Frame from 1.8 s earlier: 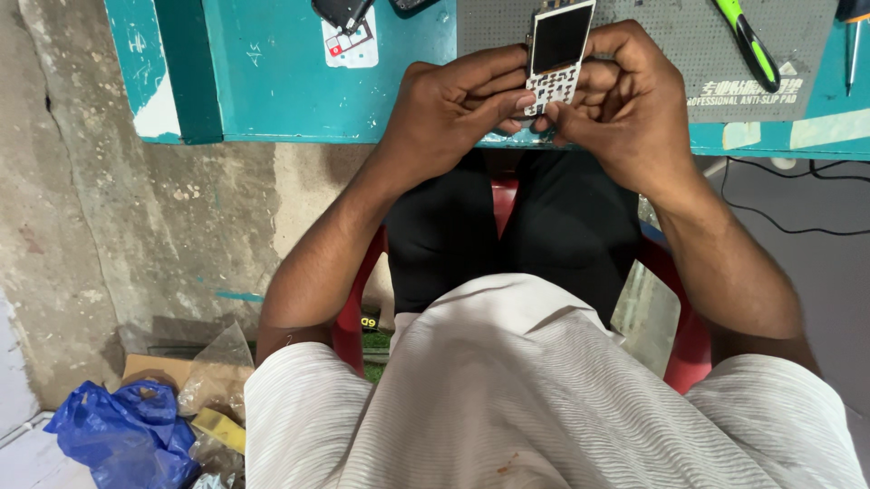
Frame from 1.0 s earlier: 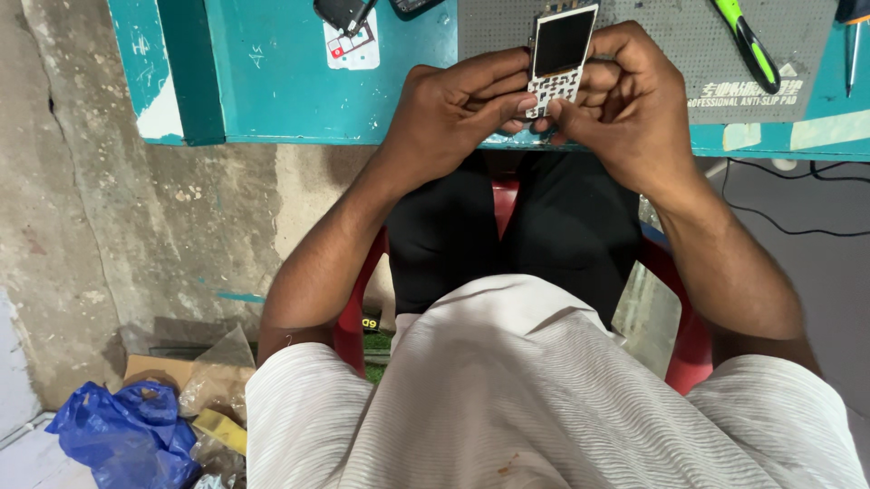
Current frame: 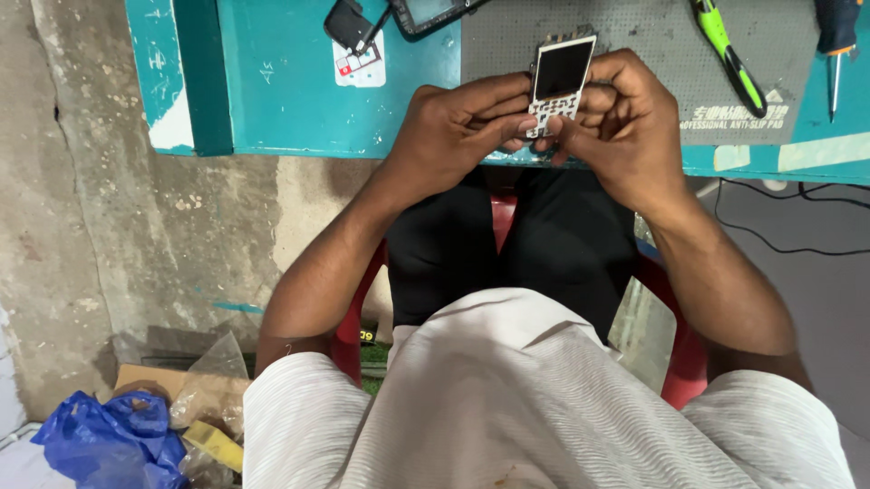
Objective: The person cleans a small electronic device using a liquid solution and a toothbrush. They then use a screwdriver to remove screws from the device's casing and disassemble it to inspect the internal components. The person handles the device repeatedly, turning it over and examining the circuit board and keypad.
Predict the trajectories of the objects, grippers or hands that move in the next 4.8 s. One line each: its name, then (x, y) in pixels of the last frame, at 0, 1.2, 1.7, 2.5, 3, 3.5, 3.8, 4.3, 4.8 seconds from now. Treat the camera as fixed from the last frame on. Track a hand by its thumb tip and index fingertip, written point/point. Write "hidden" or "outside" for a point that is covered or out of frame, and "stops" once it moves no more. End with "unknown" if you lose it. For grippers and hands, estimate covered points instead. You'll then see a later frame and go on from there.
left hand: (528, 123)/(538, 81) (528, 119)/(541, 73) (532, 118)/(548, 68) stops
right hand: (554, 118)/(569, 81) (567, 109)/(568, 79) (569, 104)/(567, 76) stops

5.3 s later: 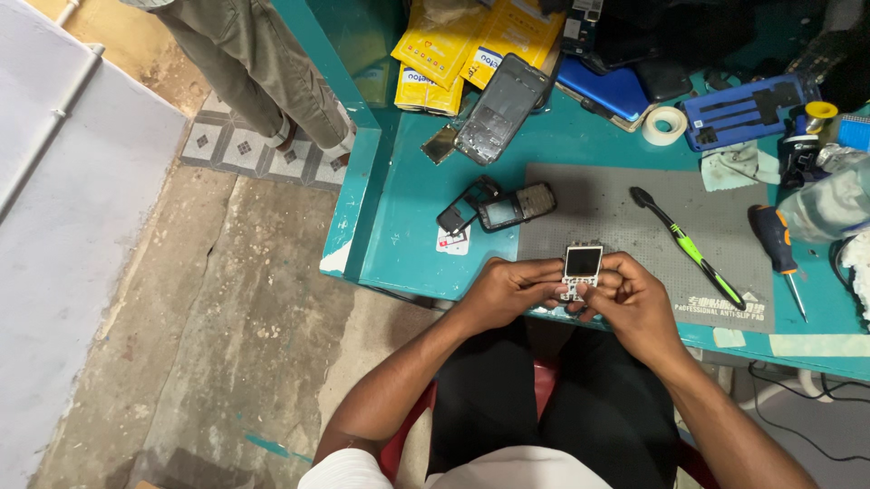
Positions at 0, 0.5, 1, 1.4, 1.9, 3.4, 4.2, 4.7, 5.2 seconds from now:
left hand: (561, 289)/(573, 265) (561, 289)/(573, 265) (561, 289)/(573, 265) (560, 288)/(573, 264) (560, 291)/(572, 268) (509, 272)/(514, 287) (532, 269)/(535, 280) (543, 283)/(548, 278) (545, 293)/(553, 279)

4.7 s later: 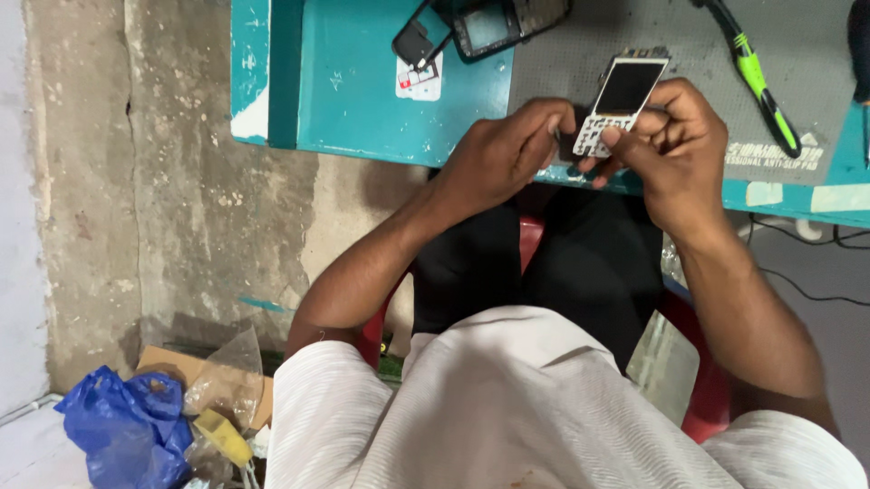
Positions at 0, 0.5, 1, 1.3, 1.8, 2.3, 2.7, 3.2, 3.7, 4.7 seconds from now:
phone circuit board with screen and white keypad: (620, 103) (620, 107) (613, 105) (597, 109) (574, 118) (576, 121) (575, 121) (573, 134) (576, 149) (576, 160)
left hand: (559, 128)/(567, 117) (561, 140)/(575, 119) (554, 131)/(575, 97) (558, 129)/(569, 82) (566, 153)/(563, 90) (565, 154)/(569, 97) (563, 152)/(569, 97) (559, 160)/(572, 106) (561, 168)/(575, 117) (563, 177)/(581, 134)
right hand: (611, 126)/(625, 109) (611, 129)/(625, 111) (609, 131)/(623, 110) (599, 138)/(610, 113) (561, 170)/(582, 116) (561, 170)/(581, 110) (561, 169)/(581, 110) (572, 164)/(597, 123) (572, 172)/(597, 144) (575, 178)/(601, 152)

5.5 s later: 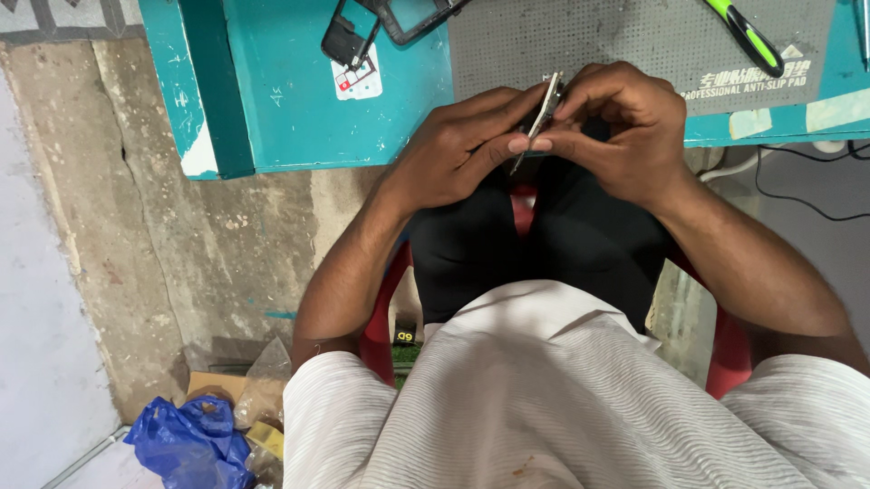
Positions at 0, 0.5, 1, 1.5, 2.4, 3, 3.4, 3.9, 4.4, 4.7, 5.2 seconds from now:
phone circuit board with screen and white keypad: (538, 121) (539, 122) (539, 116) (538, 112) (542, 120) (543, 112) (539, 109) (526, 109) (512, 103) (509, 117) (509, 121)
left hand: (524, 144)/(543, 90) (526, 148)/(545, 91) (526, 143)/(544, 89) (522, 142)/(535, 81) (531, 152)/(545, 89) (531, 147)/(543, 74) (524, 140)/(538, 79) (506, 118)/(531, 95) (490, 93)/(516, 70) (484, 99)/(528, 78) (479, 86)/(532, 87)
right hand: (543, 137)/(564, 110) (545, 140)/(566, 114) (539, 145)/(559, 129) (538, 138)/(561, 97) (541, 147)/(561, 117) (546, 138)/(574, 100) (538, 147)/(557, 121) (518, 163)/(515, 108) (530, 139)/(539, 85) (536, 122)/(550, 68) (536, 126)/(546, 76)

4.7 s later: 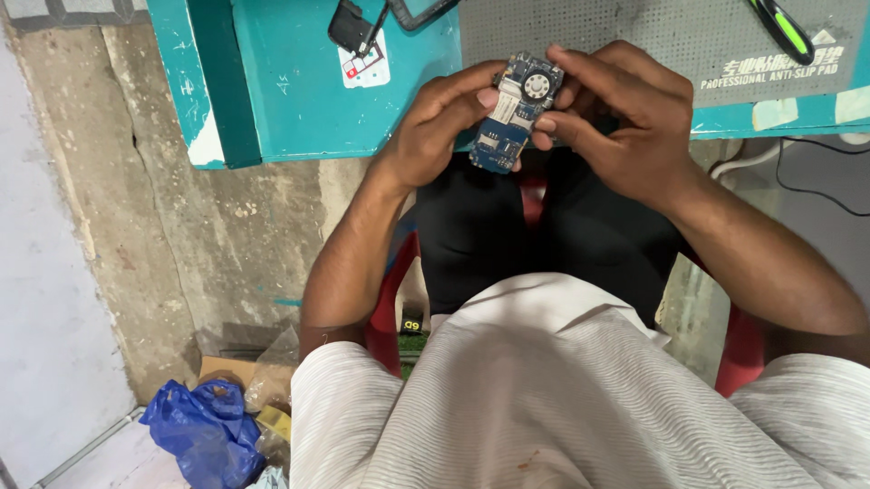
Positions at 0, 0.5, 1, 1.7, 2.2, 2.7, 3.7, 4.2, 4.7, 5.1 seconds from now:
phone circuit board with screen and white keypad: (515, 111) (515, 116) (512, 111) (509, 109) (504, 113) (509, 115) (513, 107) (511, 95) (513, 96) (518, 94)
left hand: (489, 93)/(535, 72) (483, 80)/(538, 81) (494, 81)/(535, 93) (507, 80)/(538, 87) (503, 85)/(531, 84) (509, 91)/(537, 78) (512, 87)/(538, 80) (508, 91)/(529, 74) (508, 90)/(528, 85) (515, 90)/(532, 63)
right hand: (542, 117)/(557, 61) (543, 121)/(553, 70) (540, 119)/(547, 62) (546, 111)/(537, 48) (539, 115)/(528, 55) (543, 114)/(533, 52) (544, 102)/(534, 39) (540, 87)/(534, 31) (540, 90)/(538, 43) (542, 84)/(542, 39)

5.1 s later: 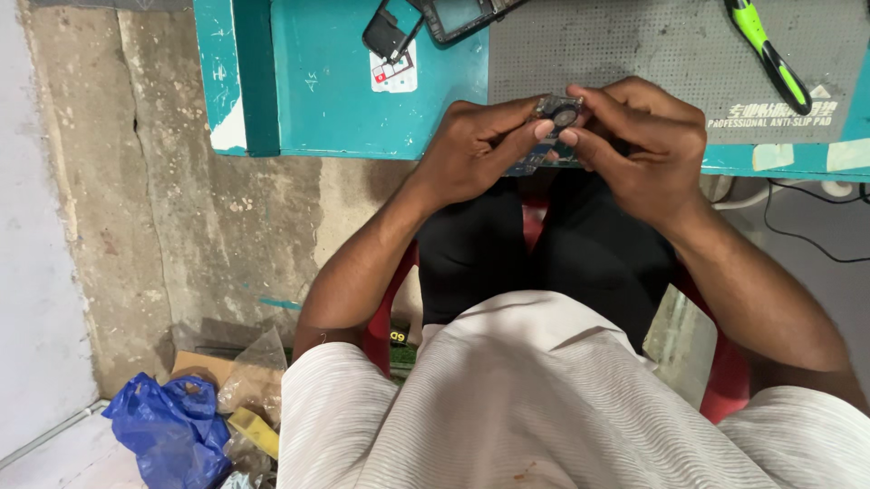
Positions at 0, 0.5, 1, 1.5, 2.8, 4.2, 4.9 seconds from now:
phone circuit board with screen and white keypad: (545, 136) (558, 133) (545, 109) (545, 111) (540, 98) (568, 90) (568, 110)
left hand: (544, 132)/(561, 110) (539, 137)/(562, 94) (544, 126)/(537, 59) (542, 132)/(536, 64) (505, 99)/(510, 63) (540, 135)/(547, 113) (542, 136)/(546, 121)
right hand: (566, 130)/(573, 91) (577, 122)/(591, 63) (541, 154)/(556, 107) (550, 154)/(559, 111) (569, 142)/(564, 109) (586, 129)/(583, 110) (581, 137)/(583, 121)

